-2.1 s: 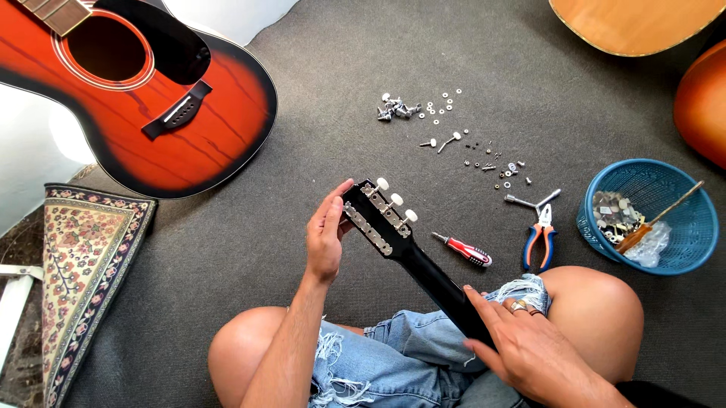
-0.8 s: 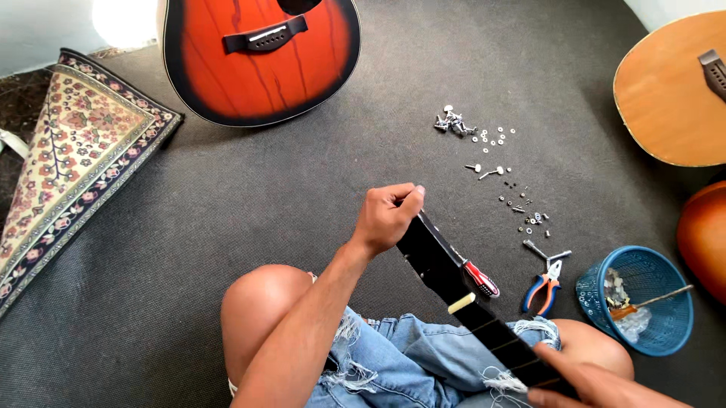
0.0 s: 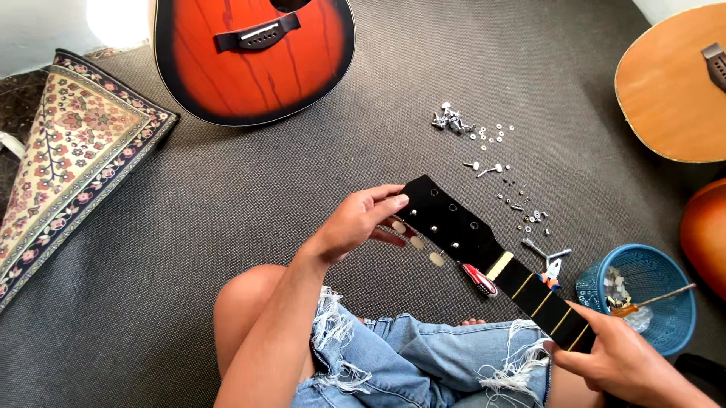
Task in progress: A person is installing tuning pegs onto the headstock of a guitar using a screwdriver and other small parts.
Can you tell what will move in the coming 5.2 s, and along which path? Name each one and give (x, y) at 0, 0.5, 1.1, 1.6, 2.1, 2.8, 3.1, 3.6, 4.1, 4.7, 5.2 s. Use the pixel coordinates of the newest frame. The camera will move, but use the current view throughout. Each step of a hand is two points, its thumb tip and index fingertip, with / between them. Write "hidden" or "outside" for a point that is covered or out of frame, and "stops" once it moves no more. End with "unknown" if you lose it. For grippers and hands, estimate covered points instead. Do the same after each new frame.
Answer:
black guitar: (506, 272) (506, 270) (505, 271) (512, 282) (504, 337) (461, 305) (450, 303) (447, 295) (451, 287) (465, 303) (449, 323)
left hand: (405, 200)/(421, 196) (411, 214)/(419, 187) (413, 213)/(424, 190) (412, 216)/(424, 184) (414, 227)/(432, 190) (411, 204)/(418, 197) (399, 199)/(409, 198) (389, 196)/(408, 203) (388, 192)/(410, 189) (400, 194)/(406, 184) (334, 203)/(337, 182)
right hand: (547, 350)/(561, 344) (545, 350)/(554, 341) (537, 349)/(553, 345) (557, 362)/(555, 362) unknown

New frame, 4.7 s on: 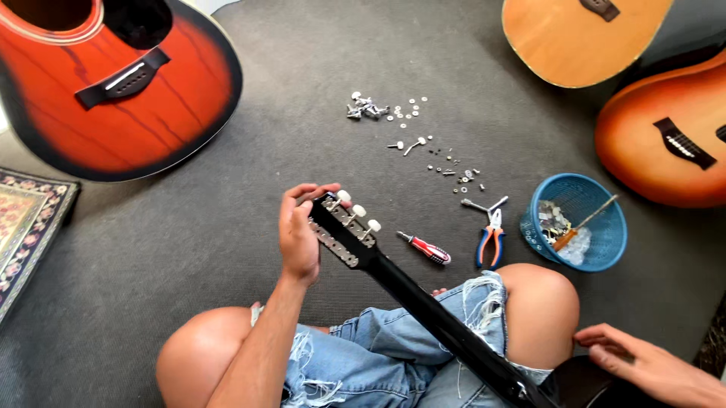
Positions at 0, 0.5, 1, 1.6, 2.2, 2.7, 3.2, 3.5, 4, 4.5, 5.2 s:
black guitar: (403, 289) (379, 318) (392, 294) (374, 274) (374, 266) (392, 280) (383, 278) (377, 275) (375, 280) (380, 288) (380, 288)
tuning peg with white button: (420, 142) (420, 142) (420, 142) (420, 142) (381, 163) (387, 219) (390, 213) (397, 240) (391, 237) (408, 238) (373, 294)
tuning peg with white button: (397, 145) (397, 145) (397, 145) (397, 145) (371, 170) (382, 227) (392, 226) (398, 225) stops
left hand: (311, 204)/(314, 192) (233, 238)/(231, 215) (269, 206)/(278, 193) (273, 194)/(284, 187) (277, 191)/(291, 183) (281, 191)/(294, 183) (278, 187)/(292, 177) (272, 182)/(292, 169) (248, 193)/(272, 172) (252, 235)/(217, 224) (360, 297)/(365, 287)
right hand: (591, 341)/(572, 348) (569, 344)/(558, 358) (507, 273)/(502, 270) (425, 143)/(427, 134) (374, 170)/(376, 171) (387, 226)/(386, 227) (398, 226)/(395, 215) (397, 251)/(396, 232) (391, 248)/(393, 230) (403, 247)/(409, 232) (375, 305)/(376, 289)

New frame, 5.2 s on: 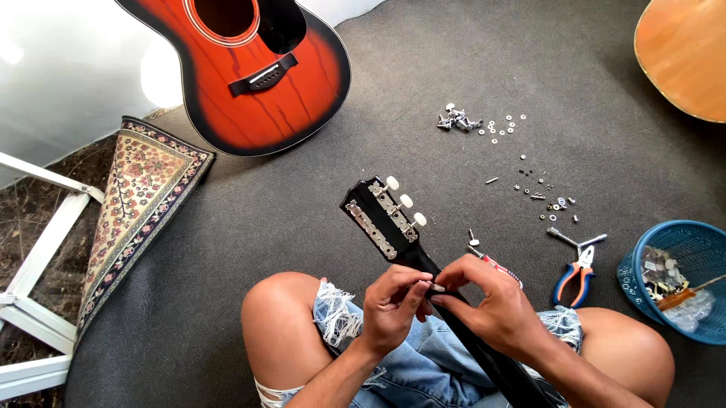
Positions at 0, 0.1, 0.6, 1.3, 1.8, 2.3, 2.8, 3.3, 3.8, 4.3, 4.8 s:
tuning peg with white button: (434, 287) (419, 282) (371, 262) (382, 256) stops
left hand: (422, 287)/(429, 280) (406, 284)/(412, 278) (373, 269)/(375, 251) (385, 264)/(382, 254) (386, 259)/(377, 254) (386, 259)/(377, 254) (385, 258)/(383, 257) (379, 256)/(384, 264) (381, 256)/(382, 264) (382, 258)/(382, 259) (386, 262)/(379, 253)
right hand: (434, 301)/(439, 286) (434, 310)/(439, 269) stops

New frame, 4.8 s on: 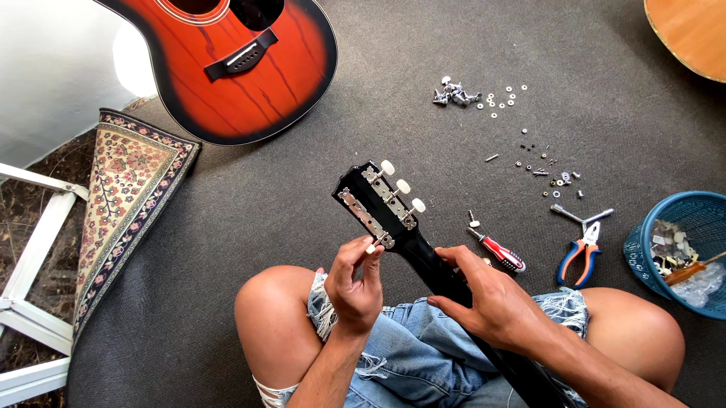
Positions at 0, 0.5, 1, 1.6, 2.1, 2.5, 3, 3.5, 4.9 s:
left hand: (379, 253)/(371, 245) (378, 254)/(369, 246) (378, 254)/(367, 242) (379, 253)/(369, 242) (378, 253)/(371, 242) (380, 249)/(371, 238) (379, 244)/(369, 234) (382, 239)/(369, 231) (386, 232)/(353, 196)
right hand: (433, 305)/(438, 254) (433, 306)/(438, 255) (433, 306)/(438, 255) (433, 306)/(437, 255) (433, 305)/(438, 253) (431, 301)/(437, 255) (427, 294)/(433, 251) (426, 293)/(430, 253) (547, 178)/(543, 170)

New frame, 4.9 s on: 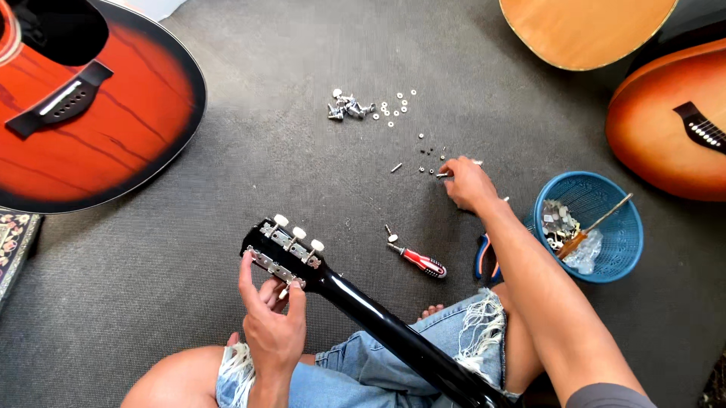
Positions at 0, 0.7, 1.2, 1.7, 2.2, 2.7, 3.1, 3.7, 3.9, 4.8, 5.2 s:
black guitar: (363, 313) (361, 308) (361, 306) (360, 306) (359, 321) (348, 344) (350, 347) stops
tuning peg with white button: (285, 291) (287, 291) (286, 289) (285, 288) (281, 299) (265, 310) (266, 310) (271, 311) stops
small tuner gear: hidden hidden hidden (424, 153) (370, 227) (303, 302) (299, 307) (289, 303) (292, 297) stops
left hand: (292, 287)/(244, 254) (297, 285)/(244, 253) (292, 285)/(243, 252) (289, 283)/(246, 252) (278, 291)/(248, 257) (256, 306)/(235, 264) (259, 305)/(236, 262) (269, 309)/(236, 261) (282, 314)/(235, 262) (288, 304)/(235, 263) (284, 309)/(233, 264)
right hand: (447, 180)/(443, 173) (458, 195)/(451, 192) (453, 158)/(452, 155) (427, 157)/(426, 156) (379, 225)/(368, 221) (312, 307)/(302, 296) (305, 316)/(295, 301) (300, 311)/(290, 300) (302, 302)/(296, 294) (298, 300)/(292, 291) (296, 299)/(289, 294)

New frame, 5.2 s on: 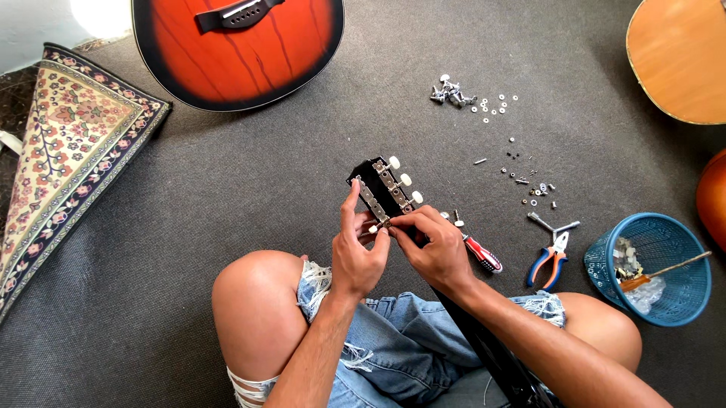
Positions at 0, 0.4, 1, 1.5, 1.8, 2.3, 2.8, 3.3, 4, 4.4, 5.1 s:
black guitar: (438, 283) (439, 284) (439, 284) (439, 284) (440, 285) (441, 285) (437, 272) (440, 264) (440, 261) (443, 272) (443, 265)
metal tuner post: (480, 161) (480, 161) (480, 161) (480, 161) (480, 161) (480, 161) (480, 161) (480, 161) (473, 160) (482, 179) (477, 202)
right hand: (391, 229)/(389, 222) (392, 230)/(392, 223) (391, 228)/(391, 224) (392, 226)/(391, 223) (393, 227)/(392, 223) (393, 228)/(393, 224) (420, 205)/(415, 201) (496, 167)/(490, 158) (481, 163)/(475, 162) (481, 181)/(479, 179) (486, 200)/(489, 202)

